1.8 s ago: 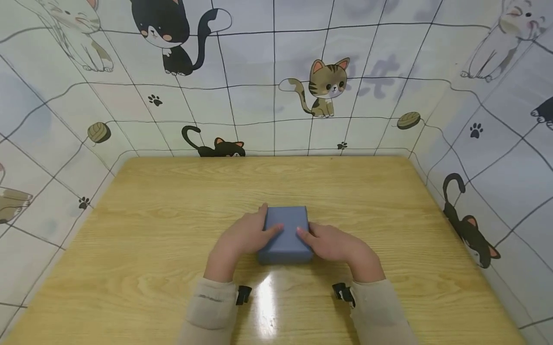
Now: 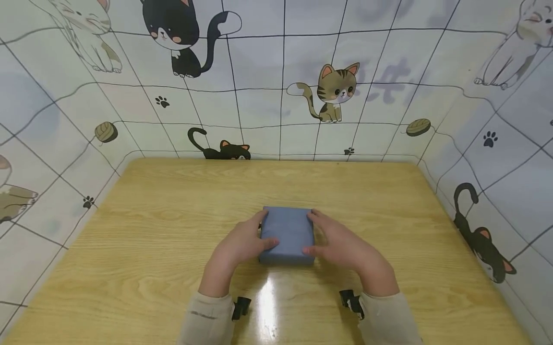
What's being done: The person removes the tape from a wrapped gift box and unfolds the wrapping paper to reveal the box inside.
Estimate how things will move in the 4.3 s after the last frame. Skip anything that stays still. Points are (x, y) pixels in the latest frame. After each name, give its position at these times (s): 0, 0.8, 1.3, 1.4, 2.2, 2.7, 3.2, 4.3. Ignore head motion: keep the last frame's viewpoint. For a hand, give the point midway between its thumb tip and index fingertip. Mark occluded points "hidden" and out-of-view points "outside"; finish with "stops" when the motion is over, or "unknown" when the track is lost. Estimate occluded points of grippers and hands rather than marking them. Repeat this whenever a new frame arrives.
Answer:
left hand: (275, 224) (282, 228) (289, 240) (290, 239) (290, 234) stops

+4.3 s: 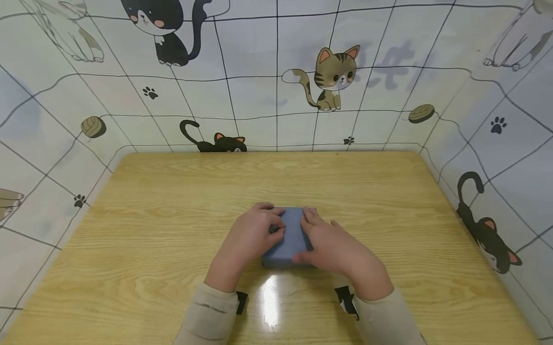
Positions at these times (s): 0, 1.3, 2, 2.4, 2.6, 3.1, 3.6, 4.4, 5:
left hand: (289, 230) (278, 225) (279, 220) stops
right hand: (301, 237) (308, 234) (294, 247) (294, 245) (294, 244) (296, 245) (293, 224) (284, 218) (284, 218)

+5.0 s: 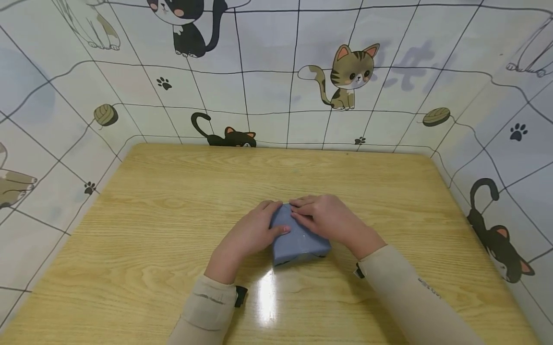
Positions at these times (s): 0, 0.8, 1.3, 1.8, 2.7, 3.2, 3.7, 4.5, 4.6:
left hand: (289, 214) (289, 214) (289, 214) (289, 214) (299, 216) (300, 211) (305, 210) (299, 213) (300, 213)
right hand: (294, 215) (294, 214) (295, 213) (295, 213) (314, 228) unknown

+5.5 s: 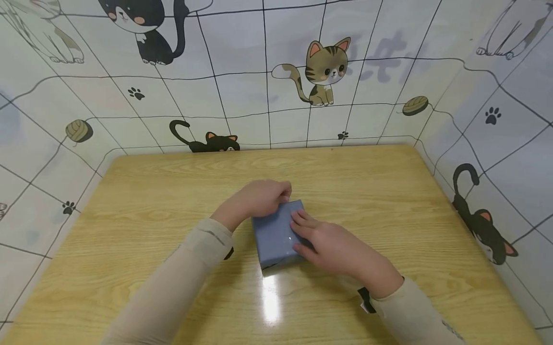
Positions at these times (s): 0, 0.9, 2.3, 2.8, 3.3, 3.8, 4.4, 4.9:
left hand: (289, 200) (282, 195) (284, 220) (288, 221) (288, 218) (288, 220) (281, 219) (284, 217)

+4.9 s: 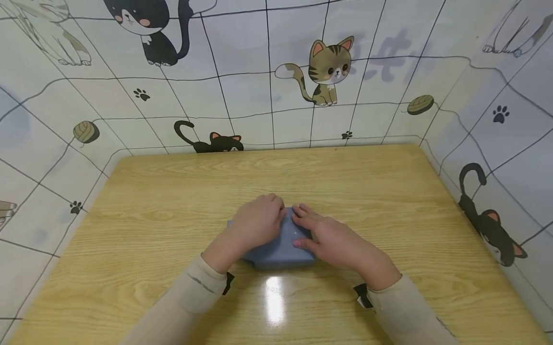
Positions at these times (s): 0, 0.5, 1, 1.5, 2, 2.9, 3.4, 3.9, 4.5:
gift box wrapped in blue paper: (282, 238) (281, 238) (281, 238) (282, 238) (282, 238) (286, 249) stops
left hand: (287, 217) (283, 220) (284, 208) (284, 202) (289, 209) (286, 219) (282, 220) stops

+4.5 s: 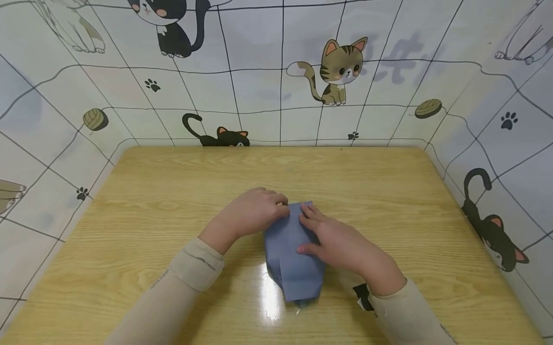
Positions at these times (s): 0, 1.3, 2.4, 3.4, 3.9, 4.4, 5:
gift box wrapped in blue paper: (294, 244) (295, 245) (294, 245) (297, 249) (296, 257) (301, 239) (287, 211)
left hand: (287, 215) (291, 208) (272, 180) (273, 264) (268, 282) (278, 231) (275, 197)
right hand: (303, 232) (303, 232) (305, 233) (308, 226) (303, 237) (323, 231) (310, 222)

